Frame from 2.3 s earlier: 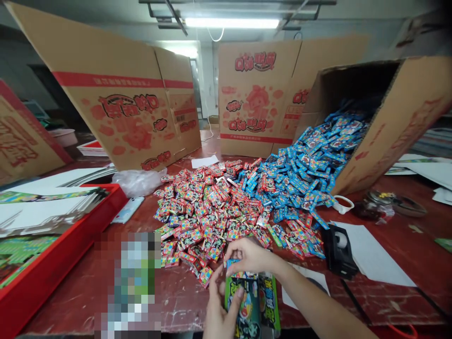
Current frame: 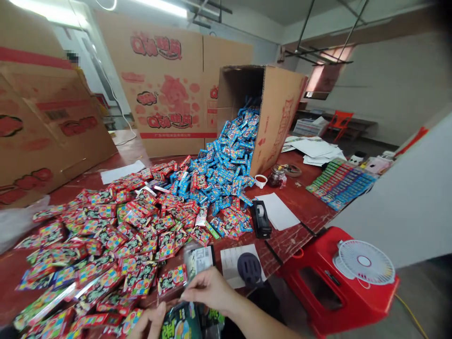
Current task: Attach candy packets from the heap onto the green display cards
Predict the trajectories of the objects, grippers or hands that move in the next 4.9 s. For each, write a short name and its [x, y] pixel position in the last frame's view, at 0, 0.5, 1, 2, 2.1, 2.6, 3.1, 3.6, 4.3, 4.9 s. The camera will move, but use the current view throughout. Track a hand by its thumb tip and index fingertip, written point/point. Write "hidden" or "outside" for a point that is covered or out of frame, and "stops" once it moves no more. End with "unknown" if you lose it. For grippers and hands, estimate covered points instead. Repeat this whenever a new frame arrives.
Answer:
green display card pack: [181, 326] [184, 326] [187, 327] [231, 308] [231, 308] [231, 309] [231, 309] [230, 314] [219, 313] [213, 281]
right hand: [180, 300]/[180, 298] [186, 303]/[187, 304] [208, 290]/[202, 287] [244, 249]/[242, 244] [244, 249]/[242, 242] [246, 250]/[242, 247] [240, 247]/[229, 235] [244, 247]/[241, 234] [222, 261]/[221, 236] [225, 268]/[223, 243]

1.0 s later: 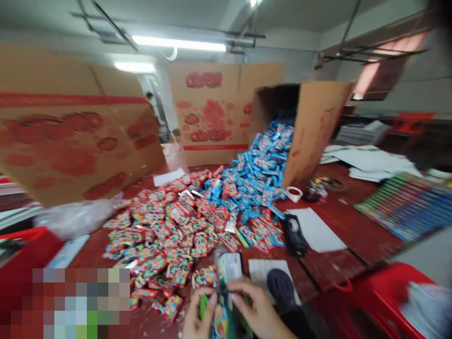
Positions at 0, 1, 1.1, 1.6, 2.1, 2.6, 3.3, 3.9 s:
green display card pack: [220, 318] [261, 318] [261, 318] [261, 320] [262, 319] [261, 324] [252, 312] [245, 282]
right hand: [239, 290]/[234, 286] [275, 263]/[273, 256] [276, 263]/[273, 255] [278, 263]/[273, 260] [271, 259]/[260, 244] [276, 259]/[273, 245] [254, 263]/[253, 241] [257, 272]/[255, 249]

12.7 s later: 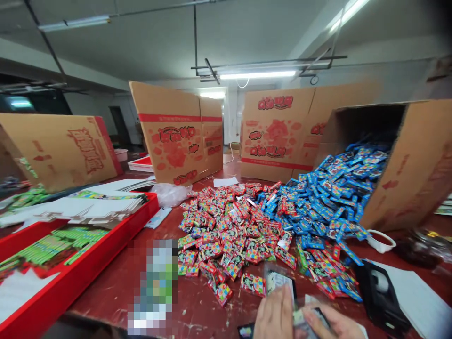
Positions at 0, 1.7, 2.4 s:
green display card pack: [300, 322] outside [270, 328]
left hand: [296, 322]/[285, 286] outside unknown

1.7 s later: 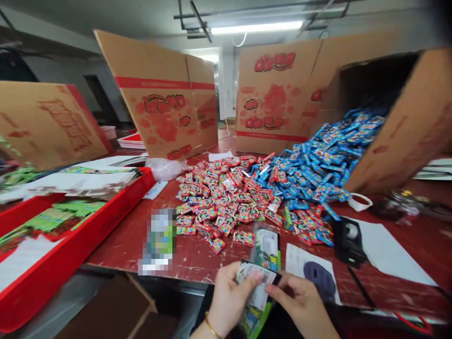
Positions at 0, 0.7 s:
green display card pack: [256, 297] [254, 269]
right hand: [266, 290]/[274, 304] [267, 268]/[262, 256]

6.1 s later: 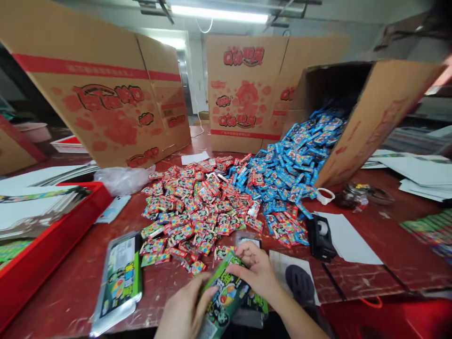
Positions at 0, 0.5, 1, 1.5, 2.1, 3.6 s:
green display card pack: [224, 297] [212, 300] [159, 322] [162, 307] [120, 337] [188, 287]
left hand: [210, 291]/[213, 288] [209, 278]/[212, 286] [150, 296]/[154, 294] [157, 282]/[156, 278] [109, 314]/[115, 308] [190, 260]/[192, 255]
right hand: [230, 270]/[241, 261] [221, 279]/[223, 278] [208, 304]/[205, 298] [201, 217]/[196, 216] [158, 253]/[156, 255] [232, 254]/[229, 236]

